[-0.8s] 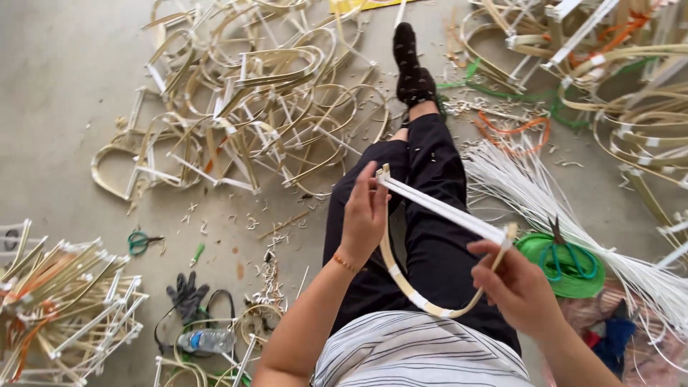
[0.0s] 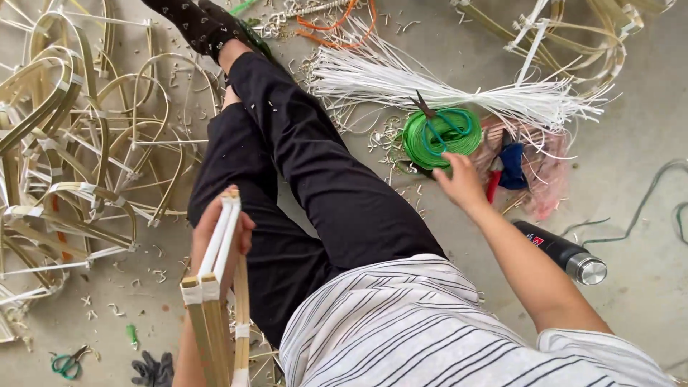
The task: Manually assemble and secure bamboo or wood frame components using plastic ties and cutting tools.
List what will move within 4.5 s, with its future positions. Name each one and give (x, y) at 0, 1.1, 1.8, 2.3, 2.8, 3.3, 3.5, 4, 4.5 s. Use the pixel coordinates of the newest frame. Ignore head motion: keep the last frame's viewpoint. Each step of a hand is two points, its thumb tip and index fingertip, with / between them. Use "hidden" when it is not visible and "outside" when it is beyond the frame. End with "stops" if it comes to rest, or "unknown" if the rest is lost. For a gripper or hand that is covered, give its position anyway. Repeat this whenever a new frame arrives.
U-shaped bamboo frame with white crossbar: (218, 290) (219, 264) (272, 282) (290, 345) (293, 327) (236, 268) (224, 288) (216, 285) (260, 215)
red-handled pruning shears: (493, 177) (490, 138) (524, 156) (335, 239) (325, 233) (293, 186) (273, 167) (307, 162) (424, 123)
left hand: (229, 210)/(233, 189) (238, 217)/(243, 204) (280, 206)/(280, 178) (245, 257)/(254, 239) (254, 250)/(262, 239) (148, 238)/(135, 221) (121, 317)/(122, 280) (211, 225)/(229, 213) (158, 227)/(145, 203)
right hand: (436, 169)/(443, 153) (483, 156)/(518, 138) (517, 146)/(511, 149) (363, 278)/(326, 229) (346, 268)/(319, 226) (308, 236)/(296, 217) (281, 217)/(272, 188) (327, 202)/(314, 154) (421, 153)/(448, 116)

